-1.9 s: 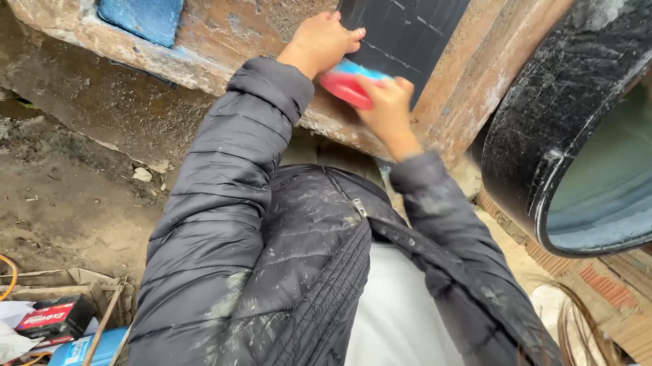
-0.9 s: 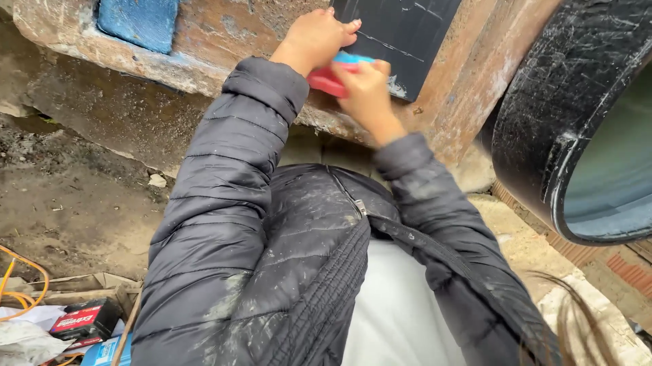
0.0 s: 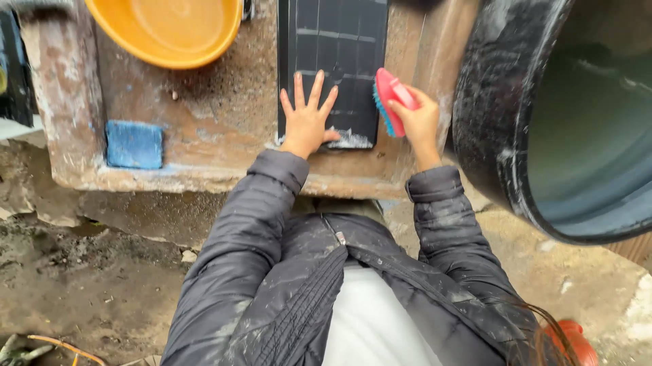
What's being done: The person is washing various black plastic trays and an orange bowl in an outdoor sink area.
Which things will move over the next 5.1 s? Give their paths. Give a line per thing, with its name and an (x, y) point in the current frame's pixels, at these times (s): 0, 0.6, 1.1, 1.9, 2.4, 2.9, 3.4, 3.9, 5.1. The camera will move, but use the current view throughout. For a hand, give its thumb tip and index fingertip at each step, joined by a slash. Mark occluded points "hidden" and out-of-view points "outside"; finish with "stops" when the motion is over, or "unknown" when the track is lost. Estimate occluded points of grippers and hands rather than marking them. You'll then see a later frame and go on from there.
pink scrub brush with blue bristles: (390, 101) outside outside (387, 109) (390, 120) (401, 118) stops
orange plastic bowl: (166, 20) (166, 20) (166, 20) (166, 20) (166, 20) (166, 20) (304, 18) (383, 65) (621, 77)
left hand: (339, 138)/(337, 87) (335, 147)/(335, 97) (334, 149)/(335, 97) (333, 148)/(333, 96) (313, 141)/(305, 95) (287, 146)/(267, 117) (305, 140)/(295, 110) (343, 143)/(341, 108) (336, 149)/(331, 102)
right hand: (388, 103)/(400, 87) (351, 33)/(358, 1) (386, 31)/outside (383, 120)/(398, 101) (394, 129)/(409, 105) (265, 15)/(270, 22) (317, 47)/(314, 29) (359, 99)/(361, 84) (647, 65)/(634, 73)

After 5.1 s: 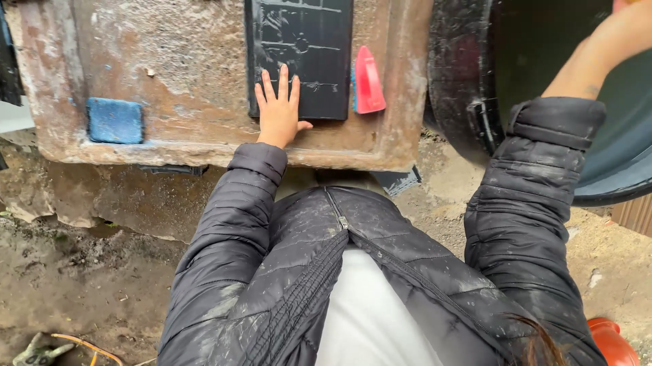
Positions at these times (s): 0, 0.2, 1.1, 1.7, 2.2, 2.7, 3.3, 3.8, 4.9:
orange plastic bowl: (621, 4) outside outside (292, 61) (318, 75) (315, 53) (327, 56) outside outside
black plastic tray: (301, 46) (301, 46) (226, 60) (234, 78) (258, 58) stops
left hand: (312, 125)/(300, 76) (311, 124)/(304, 71) (219, 98)/(202, 69) (239, 120)/(201, 128) (273, 101)/(245, 69) (284, 110)/(265, 74) (289, 113)/(270, 75) (266, 78)/(271, 72) outside
right hand: outside (629, 5)/outside (549, 12)/outside (343, 91)/(332, 56) (367, 103)/(370, 51) (364, 88)/(377, 28) (378, 86)/(382, 22) (445, 23)/outside outside

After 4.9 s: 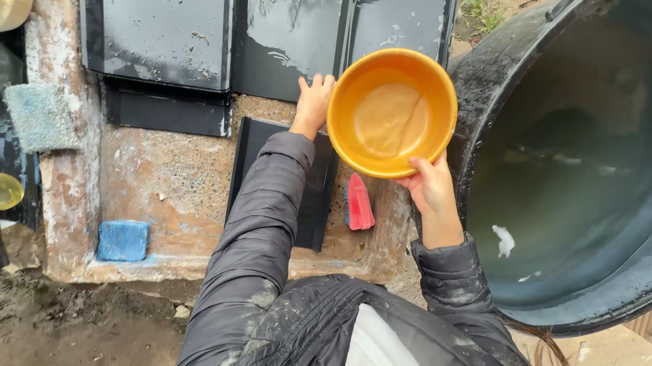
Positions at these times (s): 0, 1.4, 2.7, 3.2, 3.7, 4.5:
orange plastic bowl: (391, 113) (327, 161) (309, 160) (321, 134) (534, 120) (500, 122)
black plastic tray: (290, 43) (242, 162) (247, 182) (256, 175) (253, 166) (218, 177)
left hand: (334, 95)/(332, 87) (287, 197)/(285, 182) (224, 196)/(218, 183) (212, 201)/(215, 193) (200, 210)/(210, 197) (180, 217)/(170, 204)
right hand: (413, 160)/(427, 129) (354, 193)/(375, 149) (339, 181)/(369, 143) (331, 123)/(340, 116) (549, 119)/(541, 127) (514, 173)/(509, 147)

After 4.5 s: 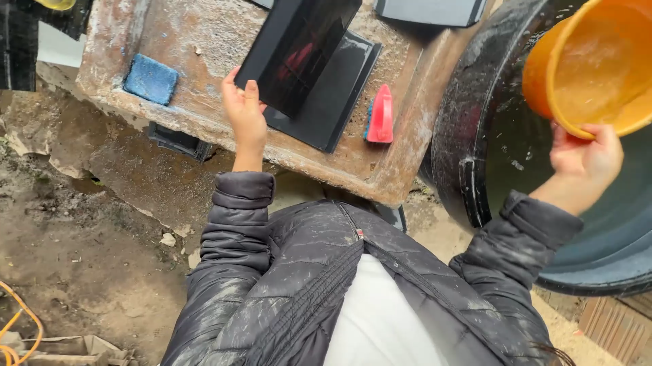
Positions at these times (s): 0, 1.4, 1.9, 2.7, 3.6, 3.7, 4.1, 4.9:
orange plastic bowl: (596, 67) (424, 59) (463, 18) (490, 8) (477, 39) (479, 38) (481, 32) (344, 56)
black plastic tray: (297, 49) hidden outside outside hidden hidden hidden hidden
black plastic tray: (430, 10) hidden outside outside (358, 12) (355, 13) (323, 24) (264, 77)
left hand: (250, 80)/(239, 67) (320, 145)/(317, 110) (413, 45)/(420, 37) (378, 35)/(385, 14) (350, 48)/(368, 26) (350, 44)/(362, 24) (309, 61)/(318, 42) (252, 64)/(260, 62)
right hand: (591, 123)/(593, 98) (451, 99)/(468, 57) (486, 80)/(498, 47) (499, 73)/(520, 39) (490, 83)/(521, 43) (495, 79)/(527, 37) (504, 73)/(523, 34) (377, 84)/(401, 30)

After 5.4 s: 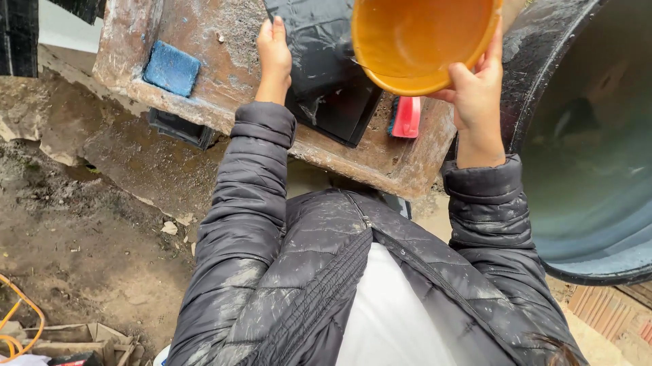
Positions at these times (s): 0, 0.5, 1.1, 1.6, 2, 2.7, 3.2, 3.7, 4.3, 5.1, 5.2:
pink scrub brush with blue bristles: (405, 116) (405, 116) (405, 116) (405, 116) (405, 116) (415, 100) (278, 54) (252, 45) (288, 30) (257, 48) (257, 46)
orange plastic bowl: (425, 35) (461, 31) (478, 29) (477, 35) (509, 40) hidden hidden hidden hidden hidden hidden
black plastic tray: (321, 43) (344, 41) (344, 49) (338, 45) (323, 45) (327, 59) (308, 52) (296, 58) (291, 66) (284, 66) (286, 66)
left hand: (277, 17)/(287, 19) (286, 22)/(297, 23) (272, 41)/(283, 37) (267, 48)/(277, 48) (265, 57)/(276, 55) (299, 101)/(295, 93) (303, 99)/(298, 97) (305, 99)/(301, 99) (302, 94)/(298, 93) (306, 97)/(301, 92) (307, 98)/(302, 94)
right hand: (452, 62)/(497, 9) (479, 51)/(536, 10) (509, 28)/outside (494, 43)/(528, 9) (512, 47)/(549, 28) (416, 107)/(443, 86) (323, 92)/(317, 67) (321, 71)/(318, 66) (342, 66)/(331, 52) (329, 71)/(322, 63) (340, 68)/(328, 57)

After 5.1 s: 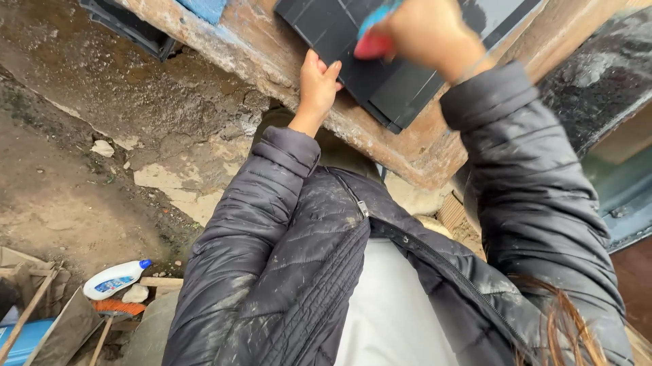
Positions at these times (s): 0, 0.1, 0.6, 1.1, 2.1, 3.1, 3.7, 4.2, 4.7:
pink scrub brush with blue bristles: (379, 30) (384, 31) (369, 41) (354, 46) (410, 41) (423, 43) (421, 43) (412, 50) (328, 24)
black plastic tray: (348, 30) (349, 30) (345, 28) (343, 30) (353, 43) stops
left hand: (341, 64)/(335, 54) (341, 65)/(334, 57) (342, 66)/(336, 57) (341, 65)/(335, 59) (345, 88)/(348, 47) (348, 103)/(351, 66) (349, 102)/(351, 66) (348, 101)/(351, 66) (346, 100)/(346, 70)
right hand: (386, 45)/(379, 31) (401, 47)/(391, 26) (380, 62)/(364, 34) (372, 41)/(362, 36) (387, 55)/(384, 27) (393, 66)/(364, 44) (390, 73)/(362, 47) (381, 75)/(364, 46) (340, 38)/(343, 16)

